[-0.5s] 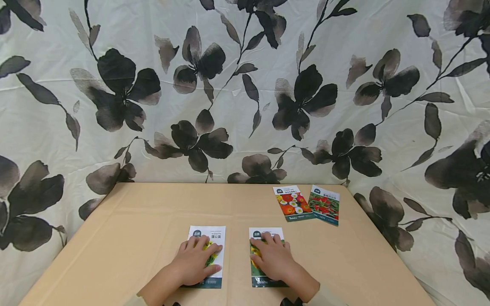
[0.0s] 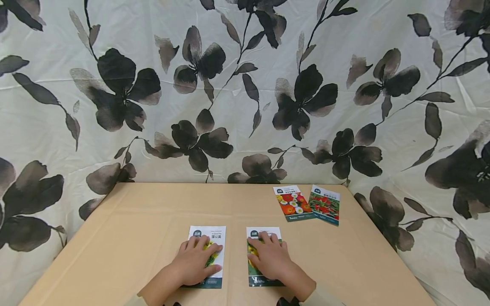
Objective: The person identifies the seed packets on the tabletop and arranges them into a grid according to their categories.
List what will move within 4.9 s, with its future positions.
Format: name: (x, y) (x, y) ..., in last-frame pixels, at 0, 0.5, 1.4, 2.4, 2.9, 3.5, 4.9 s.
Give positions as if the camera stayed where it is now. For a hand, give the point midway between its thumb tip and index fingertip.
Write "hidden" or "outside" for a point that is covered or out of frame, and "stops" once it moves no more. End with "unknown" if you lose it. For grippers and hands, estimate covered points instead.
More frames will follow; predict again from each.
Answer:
right hand: (244, 252) (244, 252) (245, 251) (244, 252) (244, 253) (245, 253) (260, 225)

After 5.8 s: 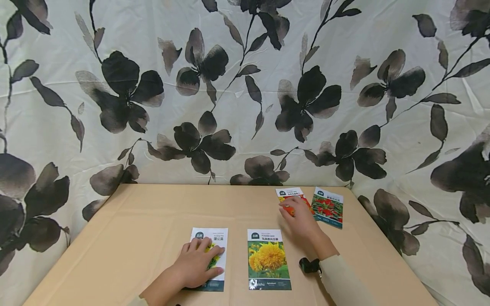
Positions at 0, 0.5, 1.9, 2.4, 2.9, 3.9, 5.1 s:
right hand: (278, 209) (288, 204) (285, 205) (282, 206) (281, 206) (280, 203) (275, 209)

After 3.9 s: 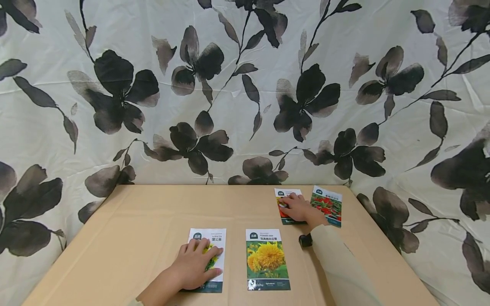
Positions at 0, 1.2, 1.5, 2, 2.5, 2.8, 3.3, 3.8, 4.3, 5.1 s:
mixed red, orange and white flower seed packet: (291, 207) (289, 212) (286, 212) (285, 212) (285, 212) (285, 212) (285, 207) (279, 205) (275, 204) (273, 204)
right hand: (279, 206) (274, 212) (271, 213) (270, 214) (270, 213) (269, 213) (269, 208) (264, 206) (260, 205) (258, 204)

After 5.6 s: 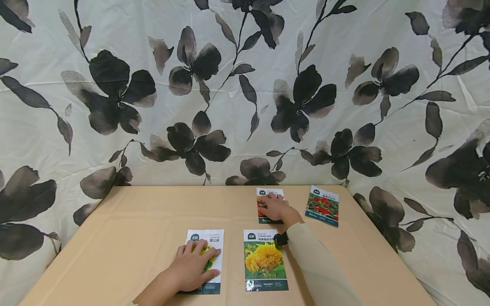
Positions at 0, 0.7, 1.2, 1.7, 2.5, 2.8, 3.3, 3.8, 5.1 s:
mixed red, orange and white flower seed packet: (271, 206) (270, 205) (266, 205) (264, 205) (260, 205) (257, 206) (252, 204) (249, 205) (240, 204)
right hand: (256, 206) (254, 205) (250, 205) (248, 205) (243, 206) (241, 206) (236, 205) (233, 205) (223, 206)

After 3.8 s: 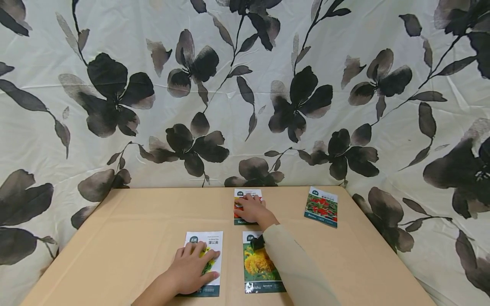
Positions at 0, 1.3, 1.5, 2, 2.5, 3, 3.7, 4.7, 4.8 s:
mixed red, orange and white flower seed packet: (248, 207) (239, 206) (237, 206) (233, 206) (230, 205) (230, 205) (229, 205) (224, 206) (223, 206)
right hand: (232, 207) (222, 208) (221, 207) (216, 207) (214, 207) (214, 206) (213, 208) (207, 209) (207, 209)

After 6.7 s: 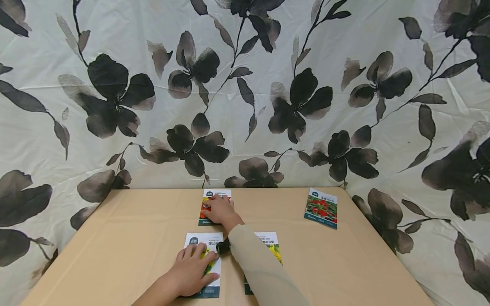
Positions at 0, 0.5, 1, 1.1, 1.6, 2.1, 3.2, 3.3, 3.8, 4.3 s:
right hand: (199, 208) (198, 208) (198, 208) (199, 208) (196, 209) (193, 211) stops

